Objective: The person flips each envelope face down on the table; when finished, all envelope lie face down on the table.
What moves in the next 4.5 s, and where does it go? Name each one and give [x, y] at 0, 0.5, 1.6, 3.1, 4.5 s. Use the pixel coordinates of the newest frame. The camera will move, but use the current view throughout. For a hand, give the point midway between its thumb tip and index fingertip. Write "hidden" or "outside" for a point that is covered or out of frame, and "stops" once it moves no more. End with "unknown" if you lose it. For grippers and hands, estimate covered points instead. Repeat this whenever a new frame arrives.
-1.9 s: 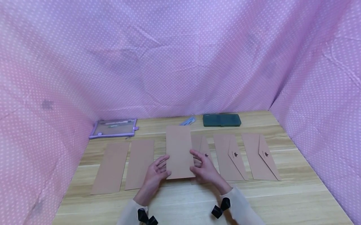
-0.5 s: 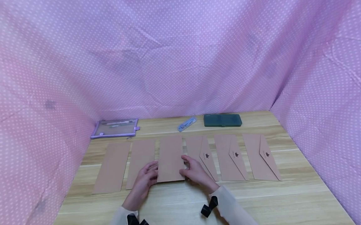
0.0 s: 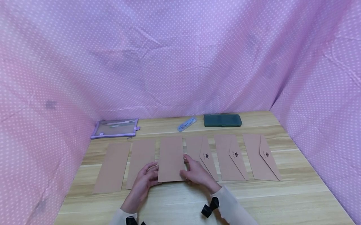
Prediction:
left hand: [154, 170] [153, 172] [160, 159] [184, 158] [181, 156]
right hand: [180, 164] [180, 165] [197, 156] [208, 164] [205, 162]

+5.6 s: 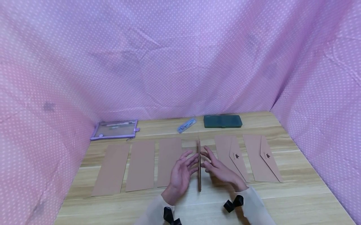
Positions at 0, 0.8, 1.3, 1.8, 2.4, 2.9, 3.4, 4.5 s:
brown paper envelope: [199, 164] [206, 162] [208, 161] [210, 161] [207, 157] [205, 154] [203, 156] [203, 158]
left hand: [188, 156] [190, 160] [191, 163] [195, 169] [198, 172] [196, 170] [195, 171] [190, 167]
right hand: [204, 155] [205, 154] [207, 156] [211, 154] [209, 152] [210, 154] [211, 162] [210, 164]

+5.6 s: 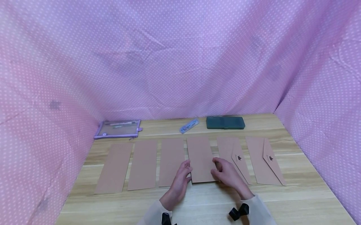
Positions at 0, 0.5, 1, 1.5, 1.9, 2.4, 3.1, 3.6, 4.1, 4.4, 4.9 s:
left hand: [189, 165] [188, 166] [192, 164] [209, 162] [218, 161] [221, 161] [217, 159] [217, 158] [219, 156] [221, 155] [226, 154]
right hand: [211, 166] [213, 167] [229, 159] [239, 156] [241, 159] [240, 162] [240, 163] [240, 163] [237, 163] [236, 159] [241, 155]

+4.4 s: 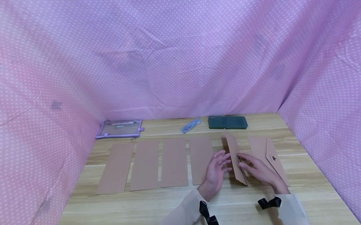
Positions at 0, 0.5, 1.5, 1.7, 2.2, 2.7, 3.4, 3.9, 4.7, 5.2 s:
brown paper envelope: [236, 159] [238, 158] [247, 159] [247, 160] [247, 160] [249, 160] [244, 157] [240, 157] [235, 158] [235, 158]
left hand: [223, 155] [229, 154] [232, 161] [232, 162] [236, 169] [237, 172] [236, 174] [233, 174] [230, 167] [230, 168]
right hand: [239, 160] [244, 156] [258, 150] [256, 151] [253, 156] [256, 157] [252, 158] [252, 162] stops

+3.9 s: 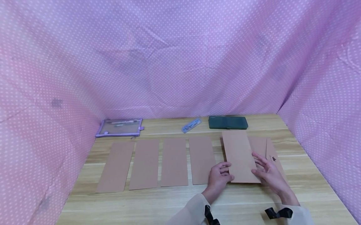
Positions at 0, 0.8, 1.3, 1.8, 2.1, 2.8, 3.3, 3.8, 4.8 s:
left hand: [233, 174] [230, 167] [230, 168] [230, 168] [230, 168] [234, 167] [249, 167] [259, 166] [263, 164]
right hand: [252, 163] [250, 163] [250, 163] [249, 163] [247, 163] [258, 162] [275, 158] [279, 158] [277, 161]

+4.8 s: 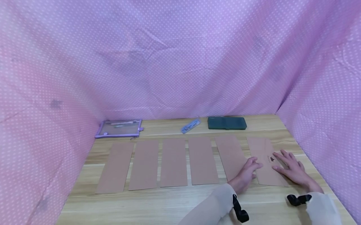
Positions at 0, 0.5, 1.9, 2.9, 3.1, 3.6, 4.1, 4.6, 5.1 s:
brown paper envelope: [266, 161] [266, 161] [265, 161] [268, 159] [270, 160] [273, 162] [276, 162] stops
left hand: [262, 163] [262, 162] [255, 156] [260, 155] [263, 156] [266, 160] [265, 165] [265, 167] [264, 171]
right hand: [276, 161] [275, 161] [270, 161] [271, 155] [273, 155] [278, 153] [286, 153] [283, 160] [287, 159]

